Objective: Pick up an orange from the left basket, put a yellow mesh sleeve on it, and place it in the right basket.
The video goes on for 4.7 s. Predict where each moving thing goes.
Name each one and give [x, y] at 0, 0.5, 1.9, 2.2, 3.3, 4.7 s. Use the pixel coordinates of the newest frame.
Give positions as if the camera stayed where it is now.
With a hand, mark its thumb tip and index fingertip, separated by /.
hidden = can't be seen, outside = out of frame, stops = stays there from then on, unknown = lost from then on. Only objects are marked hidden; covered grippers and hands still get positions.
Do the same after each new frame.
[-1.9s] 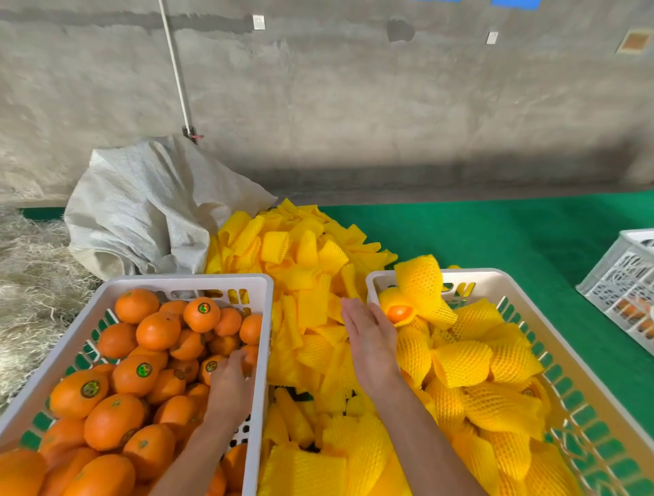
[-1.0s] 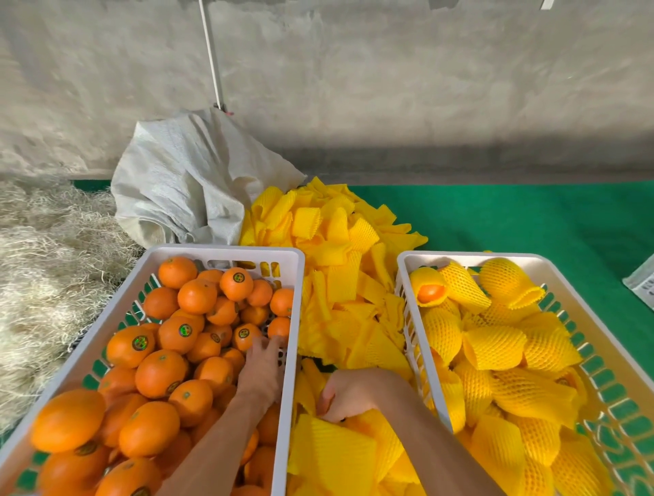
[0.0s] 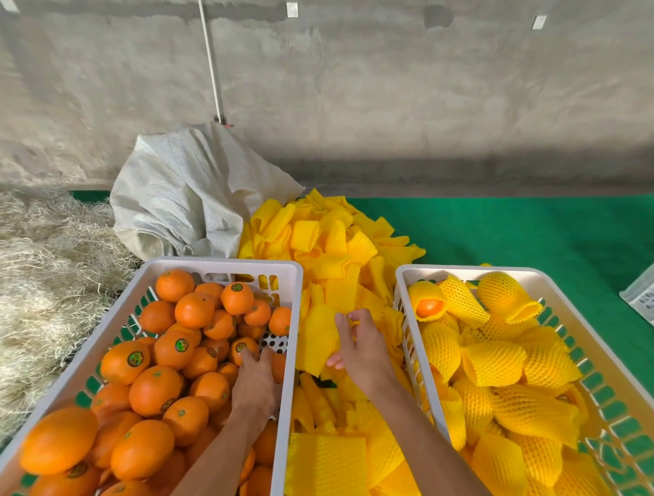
orange: [277, 366] [272, 312] [294, 308] [300, 328] [343, 326] [348, 310]
yellow mesh sleeve: [320, 337] [339, 301] [339, 314] [337, 322] [351, 303] [349, 309]
left hand: [292, 380]/[271, 351] [291, 316]/[267, 288] [320, 311]/[309, 290] [307, 309]/[323, 303] [339, 317]/[348, 310] [329, 327]/[335, 300]
right hand: [337, 315]/[342, 319] [341, 308]/[353, 312] [364, 304]/[346, 303] [355, 287]/[339, 297] [372, 287]/[357, 312] [336, 305]/[332, 297]

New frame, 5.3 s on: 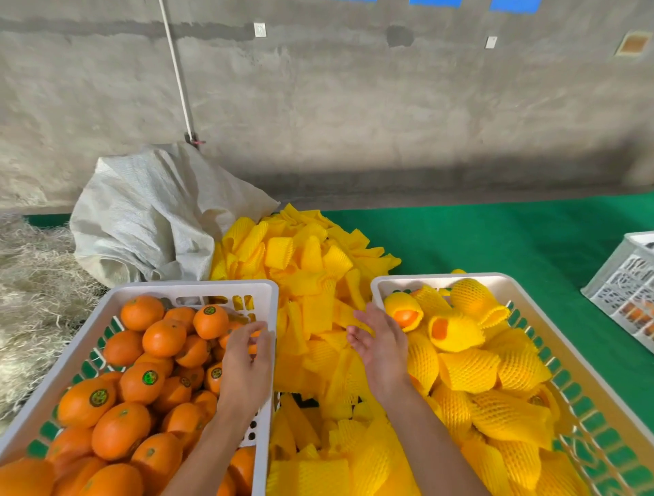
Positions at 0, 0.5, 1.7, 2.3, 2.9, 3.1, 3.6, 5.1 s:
orange: hidden hidden [276, 317] [283, 333] [276, 329] [278, 325] [283, 315] [299, 335]
yellow mesh sleeve: hidden hidden [317, 333] [315, 332] [318, 347] [307, 347] [341, 314] [301, 321]
left hand: [265, 329]/[270, 322] [258, 438]/[251, 439] [289, 328]/[293, 301] [302, 328]/[299, 331] [291, 334]/[289, 329] [275, 328]/[275, 330] [287, 316]/[291, 307] [322, 333]/[294, 327]
right hand: [367, 305]/[362, 306] [297, 452]/[317, 434] [328, 320]/[333, 316] [316, 333]/[321, 321] [325, 326]/[312, 321] [322, 315]/[304, 321] [361, 297]/[350, 294] [309, 324]/[316, 313]

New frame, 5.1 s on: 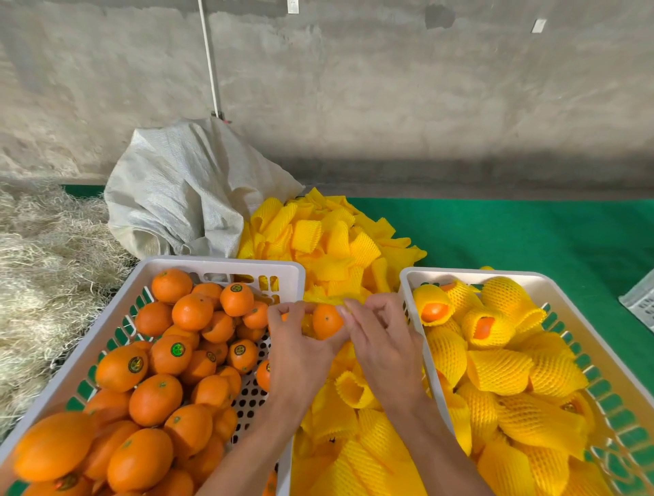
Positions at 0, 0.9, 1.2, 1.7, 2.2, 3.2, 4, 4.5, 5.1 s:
orange: [327, 321] [373, 303] [456, 303] [485, 326] stops
yellow mesh sleeve: [329, 307] [373, 302] [456, 302] [485, 326] stops
orange with sticker: hidden hidden hidden hidden [274, 364] [276, 309] [346, 327] [338, 314] [339, 328]
yellow mesh sleeve: hidden hidden hidden hidden [349, 389] [345, 313] [357, 303] [366, 307] [339, 305]
left hand: [354, 321]/[323, 312] [342, 330]/[344, 301] [333, 327]/[334, 308] [286, 311]/[294, 305] [282, 394]/[269, 360] [269, 288]/[273, 280] [342, 322]/[355, 315] [339, 310]/[344, 306] [348, 314]/[327, 325]
right hand: [342, 310]/[348, 300] [359, 303]/[356, 295] [426, 289]/[415, 287] [346, 328]/[366, 316] [357, 390]/[359, 383] [364, 317]/[360, 307] [354, 325]/[367, 296] [363, 304]/[358, 300] [356, 312]/[355, 300]

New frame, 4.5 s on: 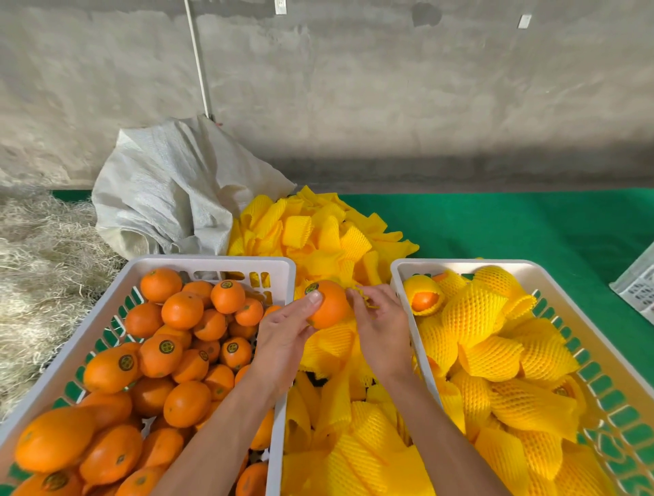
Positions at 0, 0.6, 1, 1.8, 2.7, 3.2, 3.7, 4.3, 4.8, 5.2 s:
orange with sticker: [327, 305] [329, 319] [320, 312] [299, 295] [405, 287] [469, 278] [484, 276] stops
yellow mesh sleeve: [357, 298] [329, 296] [317, 288] [308, 292] [411, 289] [465, 279] [484, 276] stops
orange with sticker: hidden [253, 384] [253, 384] [253, 384] [253, 384] [253, 384] [253, 384] [253, 384] [251, 345] [249, 310]
yellow mesh sleeve: hidden hidden hidden hidden hidden hidden hidden hidden [321, 382] [331, 333]
left hand: [325, 298]/[333, 296] [336, 303]/[317, 317] [307, 311]/[310, 284] [313, 296]/[289, 283] [350, 316]/[337, 290] [344, 318]/[335, 295] [337, 314]/[341, 305] [277, 355]/[272, 328] [271, 381]/[256, 345] [269, 308]/[240, 295]
right hand: [352, 294]/[347, 290] [344, 301]/[343, 290] [338, 307]/[347, 282] [337, 313]/[338, 304] [418, 269]/[389, 277] [467, 267]/[432, 275] [434, 273]/[422, 269] [330, 377]/[334, 334] [314, 394]/[316, 350] [334, 320]/[334, 312]

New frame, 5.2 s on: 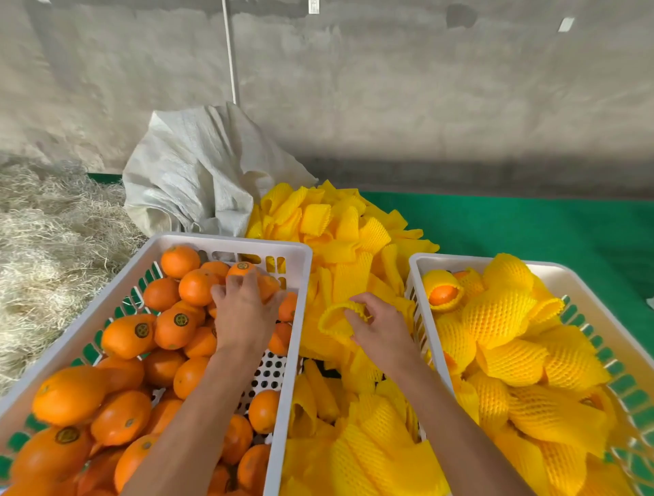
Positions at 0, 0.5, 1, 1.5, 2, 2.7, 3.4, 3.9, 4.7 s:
orange with sticker: [262, 289] [367, 303] [361, 304] [328, 271] [315, 289] [373, 269] [516, 280] hidden hidden
yellow mesh sleeve: [342, 320] [385, 291] [359, 285] [357, 294] [329, 277] [371, 273] [512, 287] hidden hidden
left hand: [282, 291]/[254, 276] [387, 324]/[369, 283] [365, 295]/[369, 292] [342, 289]/[324, 263] [330, 300]/[310, 300] [358, 306]/[357, 272] [357, 322]/[355, 298] [352, 322]/[352, 306] [270, 309]/[269, 299]
right hand: [347, 306]/[347, 300] [377, 289]/[388, 284] [360, 293]/[361, 273] [356, 285]/[356, 305] [329, 297]/[332, 287] [362, 273]/[369, 266] [511, 275]/[470, 274] [426, 275]/[423, 277] [362, 340]/[359, 330]

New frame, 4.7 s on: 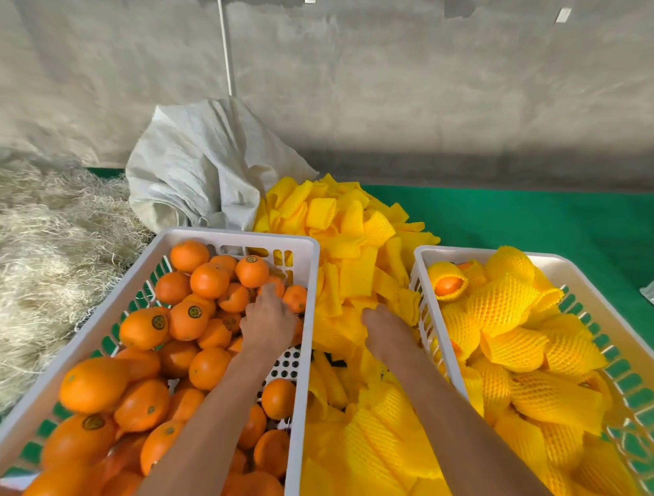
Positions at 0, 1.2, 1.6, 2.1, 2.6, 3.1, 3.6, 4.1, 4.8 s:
orange with sticker: hidden hidden hidden [263, 325] [330, 261] [323, 259] [334, 266] [323, 285] [332, 272]
yellow mesh sleeve: [358, 317] [350, 276] [348, 281] [349, 277] [357, 268] [355, 277] [353, 283] [329, 272] [338, 271]
left hand: [283, 300]/[280, 291] [264, 315]/[268, 297] [263, 342]/[263, 303] [264, 334]/[258, 304] [337, 269]/[319, 262] [326, 254]/[329, 255] [333, 271]/[337, 265] [343, 288]/[320, 298] [340, 284]/[340, 260]
right hand: [371, 330]/[367, 320] [379, 260]/[385, 269] [374, 265]/[380, 275] [378, 263]/[382, 270] [358, 264]/[361, 268] [343, 276]/[344, 265] [348, 275]/[344, 266] [337, 282]/[331, 275] [357, 255]/[344, 251]

